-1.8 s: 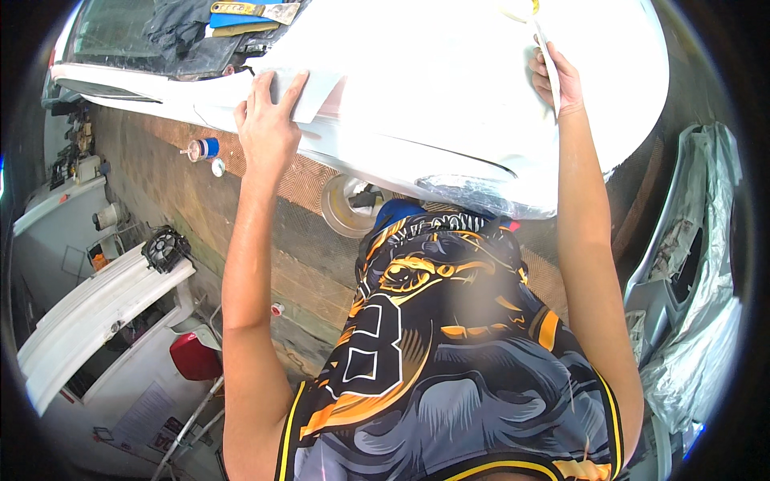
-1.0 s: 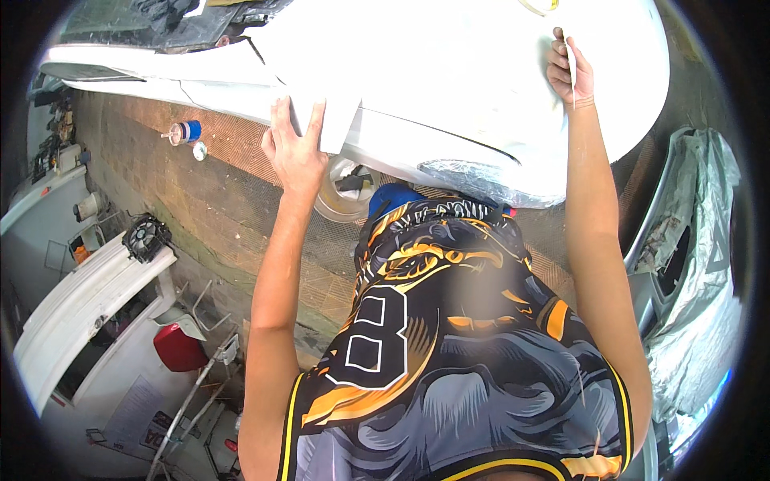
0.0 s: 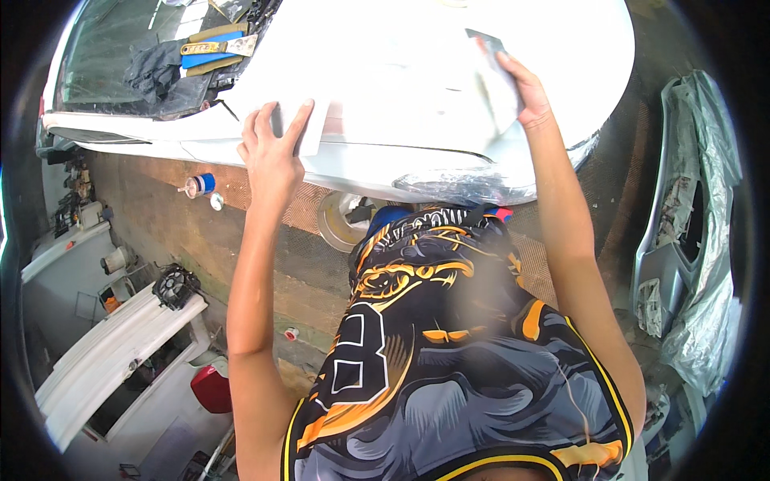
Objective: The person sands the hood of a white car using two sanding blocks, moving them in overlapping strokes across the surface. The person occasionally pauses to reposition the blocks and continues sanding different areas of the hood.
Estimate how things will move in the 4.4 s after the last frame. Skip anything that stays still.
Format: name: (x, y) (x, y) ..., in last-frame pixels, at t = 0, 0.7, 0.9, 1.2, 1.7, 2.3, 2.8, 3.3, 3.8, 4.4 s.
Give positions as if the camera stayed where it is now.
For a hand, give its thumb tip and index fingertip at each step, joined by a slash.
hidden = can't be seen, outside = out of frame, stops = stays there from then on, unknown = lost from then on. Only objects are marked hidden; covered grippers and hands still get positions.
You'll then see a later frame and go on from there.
metal putty spreader: (301, 124) (302, 110) (306, 133) (319, 162) (376, 194) (315, 110) (300, 137) (330, 128) (350, 109) (358, 156)
metal putty spreader with red smear: (496, 82) (526, 84) (532, 85) (539, 85) (408, 145) (449, 148) (475, 161) (454, 158) (467, 166) (459, 160)
left hand: (280, 156)/(312, 107) (275, 138)/(311, 95) (288, 151)/(316, 114) (304, 182)/(326, 148) (377, 212)/(395, 175) (301, 143)/(328, 95) (288, 169)/(313, 118) (320, 159)/(340, 110) (334, 140)/(360, 94) (348, 183)/(367, 136)
right hand: (499, 53)/(475, 52) (522, 57)/(512, 70) (529, 55)/(519, 64) (533, 55)/(521, 54) (413, 123)/(395, 122) (455, 119)/(439, 115) (479, 137)/(463, 132) (458, 132)/(443, 132) (474, 139)/(459, 137) (465, 132)/(448, 131)

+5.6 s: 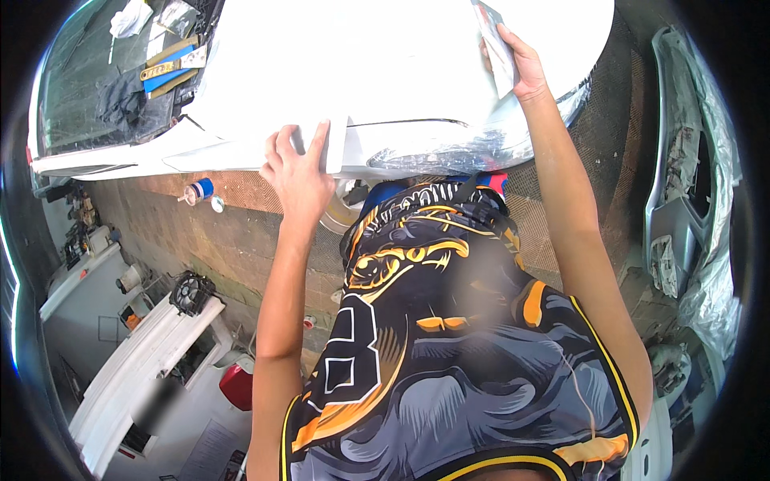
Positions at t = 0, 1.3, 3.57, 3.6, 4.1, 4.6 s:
metal putty spreader: (320, 143) (330, 151) (285, 152) (287, 152) (304, 206) (259, 187)
metal putty spreader with red smear: (496, 51) (515, 58) (542, 51) (544, 50) (395, 124) (433, 73)
left hand: (313, 171)/(325, 124) (323, 181)/(335, 133) (279, 176)/(287, 131) (282, 177)/(288, 133) (310, 236)/(310, 190) (274, 194)/(249, 161)
right hand: (503, 30)/(481, 28) (517, 30)/(499, 35) (538, 34)/(523, 26) (539, 34)/(525, 26) (399, 90)/(381, 94) (432, 46)/(414, 47)

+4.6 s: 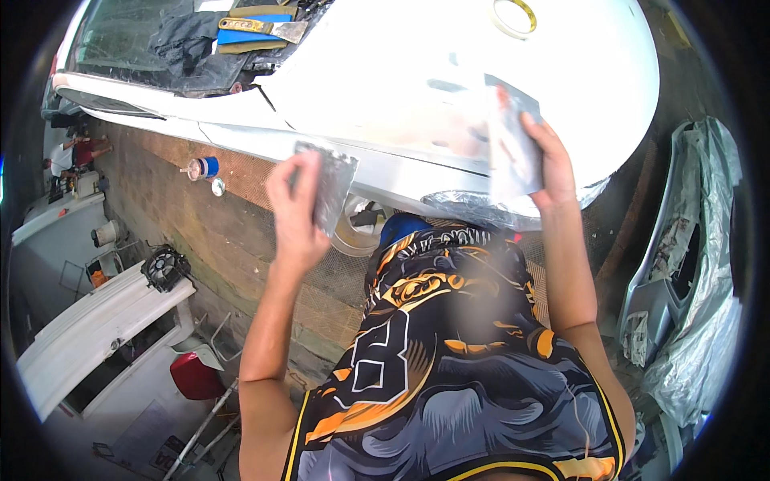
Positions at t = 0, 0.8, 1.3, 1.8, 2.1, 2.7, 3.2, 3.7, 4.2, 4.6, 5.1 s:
metal putty spreader: (325, 186) (309, 117) (315, 135) (321, 181) (445, 222) (473, 160) (503, 212) (419, 192) (467, 187) (511, 199) (494, 245)
metal putty spreader with red smear: (514, 138) (581, 163) (582, 163) (575, 162) (461, 144) (520, 154) (541, 146) (543, 165) (529, 186) (561, 164) (516, 171)
left hand: (335, 198)/(326, 157) (287, 140)/(308, 89) (299, 157)/(312, 107) (324, 192)/(311, 149) (432, 230)/(448, 196) (438, 180)/(491, 151) (481, 235)/(528, 213) (410, 205)/(439, 178) (449, 202)/(484, 169) (490, 221)/(542, 204) (480, 268)/(520, 269)
right hand: (525, 118)/(503, 110) (584, 143)/(576, 139) (587, 142)/(577, 136) (579, 132)/(567, 123) (473, 135)/(454, 133) (558, 138)/(525, 128) (567, 134)/(541, 120) (555, 145)/(533, 133) (556, 160)/(533, 152) (594, 159)/(573, 141) (523, 181)/(502, 163)

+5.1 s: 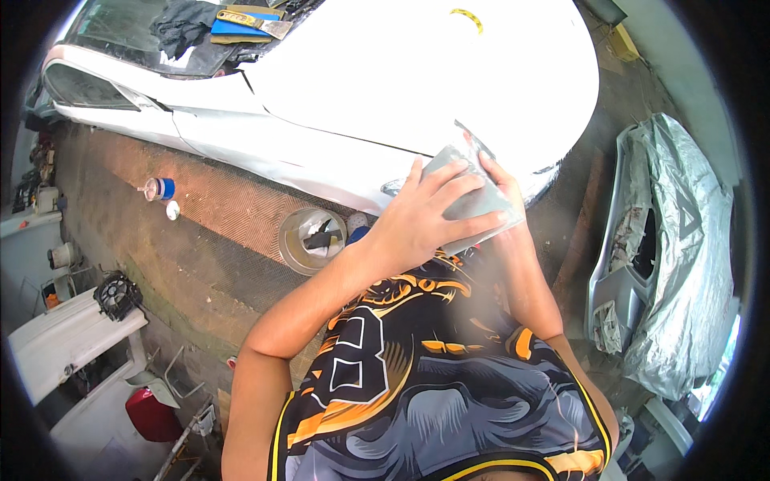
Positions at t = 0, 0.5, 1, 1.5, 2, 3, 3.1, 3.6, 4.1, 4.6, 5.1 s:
metal putty spreader: (467, 200) (323, 194) (296, 216) (402, 168) (391, 197) (314, 214) (311, 214) (387, 207) (448, 197) (390, 112) (388, 111)
metal putty spreader with red smear: (476, 147) (501, 165) (483, 132) (441, 160) (475, 118) (484, 164) (488, 167) (473, 178) (474, 160) (507, 145) (510, 149)
left hand: (456, 227)/(496, 216) (325, 224)/(328, 189) (293, 217)/(281, 201) (381, 192)/(430, 156) (383, 224)/(422, 195) (293, 214)/(313, 188) (292, 219)/(311, 188) (382, 229)/(404, 187) (422, 223)/(470, 196) (370, 133)/(405, 104) (366, 132)/(402, 102)
right hand: (484, 153)/(463, 143) (507, 141)/(492, 140) (491, 113)/(472, 112) (463, 139)/(439, 138) (503, 108)/(479, 101) (500, 147)/(478, 143) (503, 153)/(483, 149) (489, 155)/(474, 151) (489, 139)/(475, 131) (518, 125)/(499, 118) (520, 127)/(504, 125)

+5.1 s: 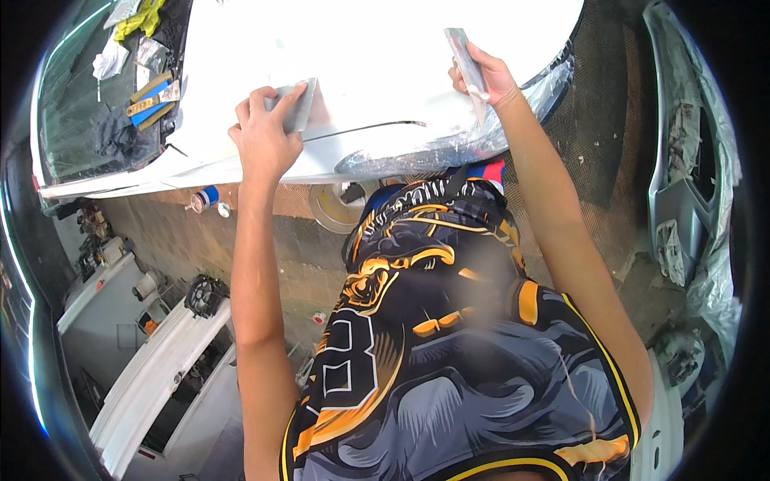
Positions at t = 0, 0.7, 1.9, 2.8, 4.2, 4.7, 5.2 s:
metal putty spreader: (292, 106) (287, 114) (307, 105) (325, 169) (302, 216) (340, 203) (287, 214)
metal putty spreader with red smear: (467, 72) (467, 74) (465, 74) (472, 76) (370, 144) (378, 46) (343, 123)
left hand: (283, 138)/(302, 88) (282, 148)/(297, 97) (308, 138)/(319, 88) (326, 191)/(335, 148) (304, 249)/(321, 198) (353, 236)/(360, 191) (299, 243)/(305, 204)
right hand: (470, 38)/(446, 45) (470, 38)/(446, 47) (473, 41)/(446, 46) (475, 41)/(454, 54) (365, 108)/(352, 110) (396, 30)/(371, 37) (320, 102)/(320, 99)

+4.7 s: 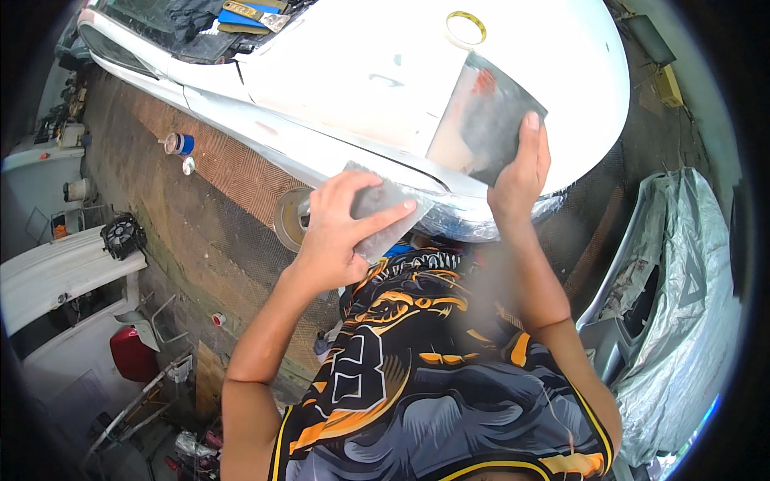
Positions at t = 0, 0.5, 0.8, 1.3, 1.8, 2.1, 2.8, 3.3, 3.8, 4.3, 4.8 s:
metal putty spreader: (383, 210) (325, 192) (360, 159) (265, 150) (256, 165) (251, 166) (251, 159) (274, 109) (238, 145) (257, 124) (258, 142)
metal putty spreader with red smear: (486, 120) (417, 153) (411, 124) (521, 116) (513, 123) (513, 123) (511, 124) (504, 121) stops
left hand: (371, 245)/(411, 209) (314, 226)/(354, 194) (340, 200)/(390, 178) (258, 155)/(267, 140) (247, 166)/(248, 162) (243, 165)/(244, 161) (245, 153)/(246, 153) (265, 93)/(264, 102) (229, 136)/(232, 138) (248, 111)/(251, 119) (251, 133)/(255, 136)
right hand: (509, 120)/(482, 110) (418, 126)/(406, 123) (420, 102)/(417, 92) (523, 93)/(504, 86) (512, 99)/(482, 100) (510, 101)/(478, 102) (509, 102)/(477, 103) (504, 102)/(475, 101) stops

